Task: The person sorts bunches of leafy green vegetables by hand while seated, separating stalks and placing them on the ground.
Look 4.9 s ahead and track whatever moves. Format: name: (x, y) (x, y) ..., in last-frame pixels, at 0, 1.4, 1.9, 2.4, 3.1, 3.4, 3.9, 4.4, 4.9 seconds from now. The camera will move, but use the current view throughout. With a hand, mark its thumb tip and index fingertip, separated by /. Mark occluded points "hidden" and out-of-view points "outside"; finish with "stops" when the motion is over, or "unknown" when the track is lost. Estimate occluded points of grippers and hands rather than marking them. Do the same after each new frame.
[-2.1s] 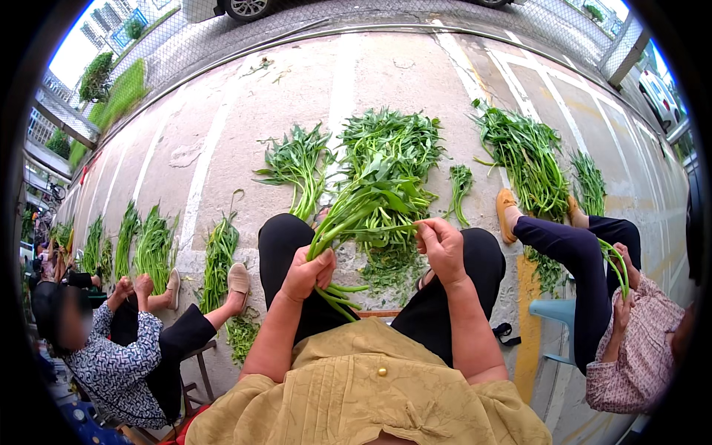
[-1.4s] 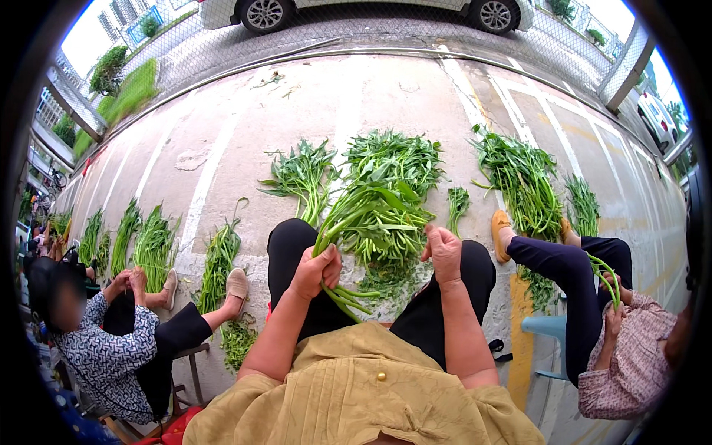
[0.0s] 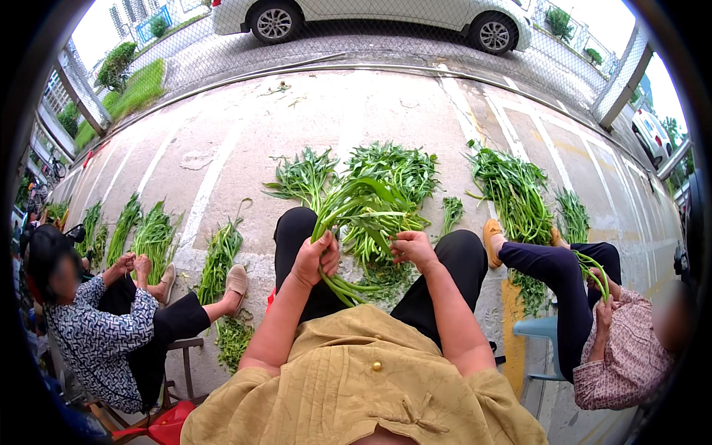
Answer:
bunch of water spinach stalks: (345, 207) (348, 204) (354, 203) (377, 207) (361, 210) (360, 206) (366, 213) (367, 213) (371, 217)
left hand: (325, 230)/(332, 250) (328, 226)/(333, 243) (336, 218)/(342, 236) (356, 221)/(357, 239) (346, 229)/(349, 245) (347, 225)/(350, 241) (355, 229)/(356, 246) (357, 232)/(357, 247) (361, 234)/(360, 249)
right hand: (394, 241)/(391, 237) (414, 227)/(410, 220) (426, 226)/(423, 220) (438, 224)/(441, 218) (440, 222)/(442, 215) (420, 230)/(418, 225) (389, 230)/(385, 231) (387, 226)/(383, 230) (391, 233)/(392, 231)

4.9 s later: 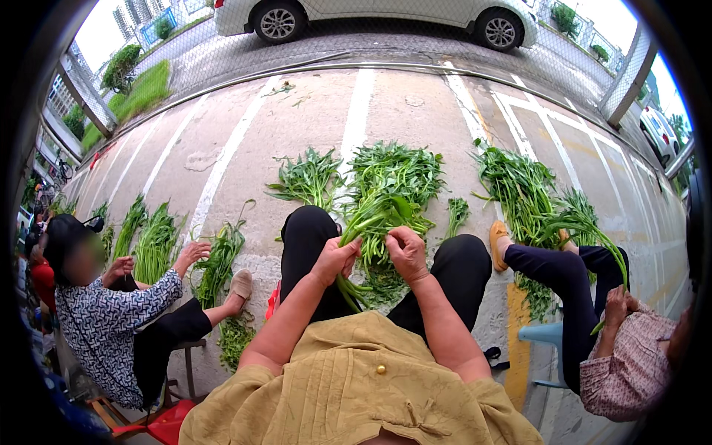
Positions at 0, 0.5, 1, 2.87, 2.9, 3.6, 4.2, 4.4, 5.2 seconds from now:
left hand: (358, 238)/(357, 254) (374, 244)/(368, 259) (354, 230)/(354, 247) (353, 242)/(354, 251) (354, 243)/(356, 250) (356, 244)/(352, 257) (360, 249)/(358, 265) (362, 249)/(359, 264) (356, 246)/(354, 263)
right hand: (390, 237)/(390, 236) (405, 228)/(405, 229) (388, 243)/(393, 246) (385, 237)/(388, 237) (381, 239)/(384, 235) (378, 239)/(380, 235) (380, 236)/(379, 234) (380, 240)/(381, 235) (423, 215)/(424, 222)

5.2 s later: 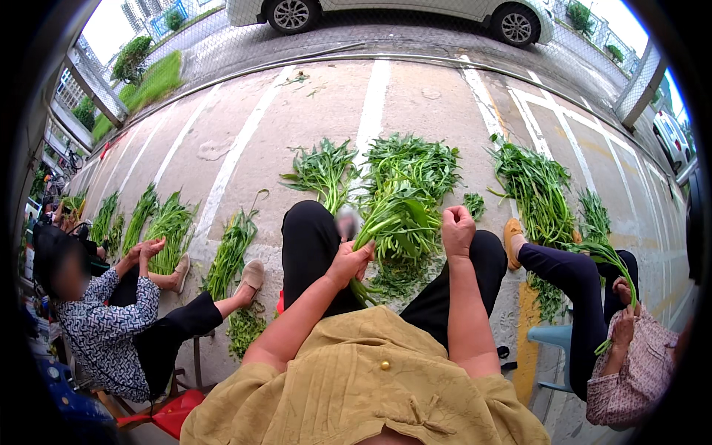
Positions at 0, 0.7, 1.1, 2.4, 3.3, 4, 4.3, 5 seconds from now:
bunch of water spinach stalks: (379, 221) (389, 226) (383, 225) (386, 221) (387, 225) (373, 214) (366, 219) (398, 214)
left hand: (372, 240)/(369, 258) (380, 244)/(379, 261) (376, 241)/(377, 260) (374, 238)/(379, 259) (372, 237)/(380, 261) (351, 223)/(369, 245) (371, 229)/(375, 234) (375, 230)/(375, 229)
right hand: (441, 211)/(441, 218) (397, 236)/(394, 234) (394, 241)/(394, 239) (399, 233)/(393, 229) (393, 243)/(394, 241) (414, 234)/(422, 237) (365, 270)/(376, 233) (402, 248)/(394, 236)

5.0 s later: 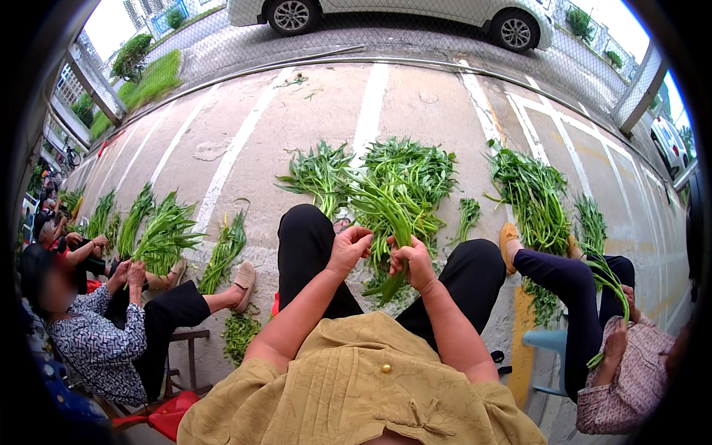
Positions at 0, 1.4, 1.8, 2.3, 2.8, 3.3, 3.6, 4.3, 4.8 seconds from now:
bunch of water spinach stalks: (394, 219) (385, 220) (380, 219) (388, 220) (402, 215) (410, 216) stops
left hand: (371, 235)/(371, 234) (371, 229)/(376, 222) (377, 235)/(382, 232) (370, 228)/(373, 228) (342, 217)/(346, 216) (352, 224)/(352, 228) (339, 217)/(341, 218) (360, 227)/(362, 223) (359, 228)/(359, 228)
right hand: (398, 253)/(390, 240) (402, 251)/(388, 246) (397, 257)/(385, 250) (394, 244)/(390, 246) (408, 244)/(407, 246) (416, 246)/(415, 247) stops

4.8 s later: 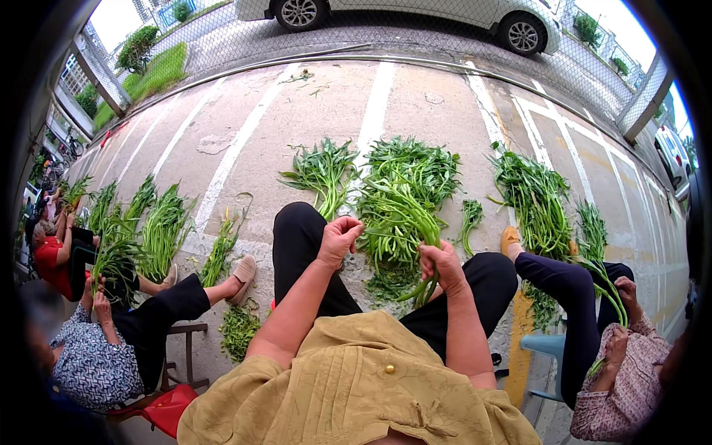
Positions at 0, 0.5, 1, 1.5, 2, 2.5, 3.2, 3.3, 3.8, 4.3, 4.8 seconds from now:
bunch of water spinach stalks: (417, 216) (412, 219) (420, 215) (417, 217) (416, 217) (416, 218) (419, 217) (418, 217) (414, 220) (404, 225) (389, 229)
left hand: (362, 225)/(362, 226) (358, 222)/(356, 229) (357, 220)/(355, 232) (369, 226)/(370, 219) (364, 222)/(364, 232) (359, 220)/(357, 233) (377, 267)/(368, 263) (381, 265)/(373, 260) (369, 229)/(366, 231) (361, 220)/(360, 226) (354, 218)/(354, 223)
right hand: (424, 246)/(421, 248) (418, 248)/(417, 250) (429, 241)/(426, 245) (426, 243)/(423, 248) (424, 245)/(421, 248) (424, 244)/(422, 246) (428, 243)/(426, 246) (426, 244)/(424, 246) (420, 248)/(419, 249) (409, 250)/(409, 252) (392, 253)/(393, 254)

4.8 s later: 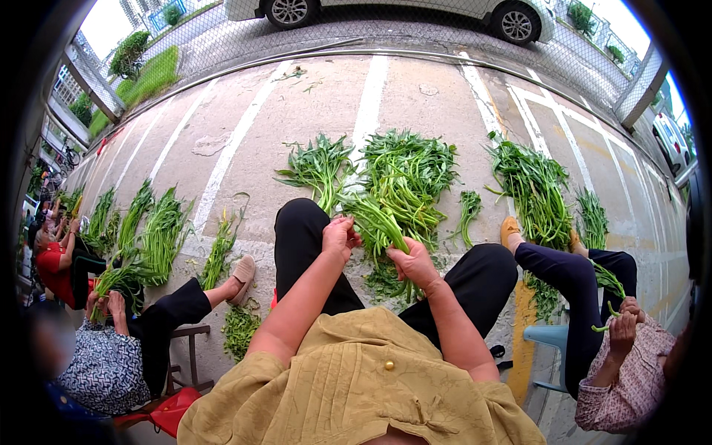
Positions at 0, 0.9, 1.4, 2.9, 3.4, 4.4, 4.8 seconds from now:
bunch of water spinach stalks: (385, 225) (374, 219) (363, 202) (385, 216) (402, 228) (388, 215) (380, 211)
left hand: (350, 214)/(350, 219) (387, 229)/(394, 233) (362, 218)/(370, 224) (377, 230)/(384, 244) (395, 252)/(396, 254) (379, 237)/(383, 249) (366, 238)/(368, 248)
right hand: (389, 249)/(390, 250) (379, 255)/(388, 230) (400, 237)/(398, 240) (418, 226)/(418, 222) (404, 238)/(406, 240) (441, 220)/(443, 217) (455, 215)/(456, 212)

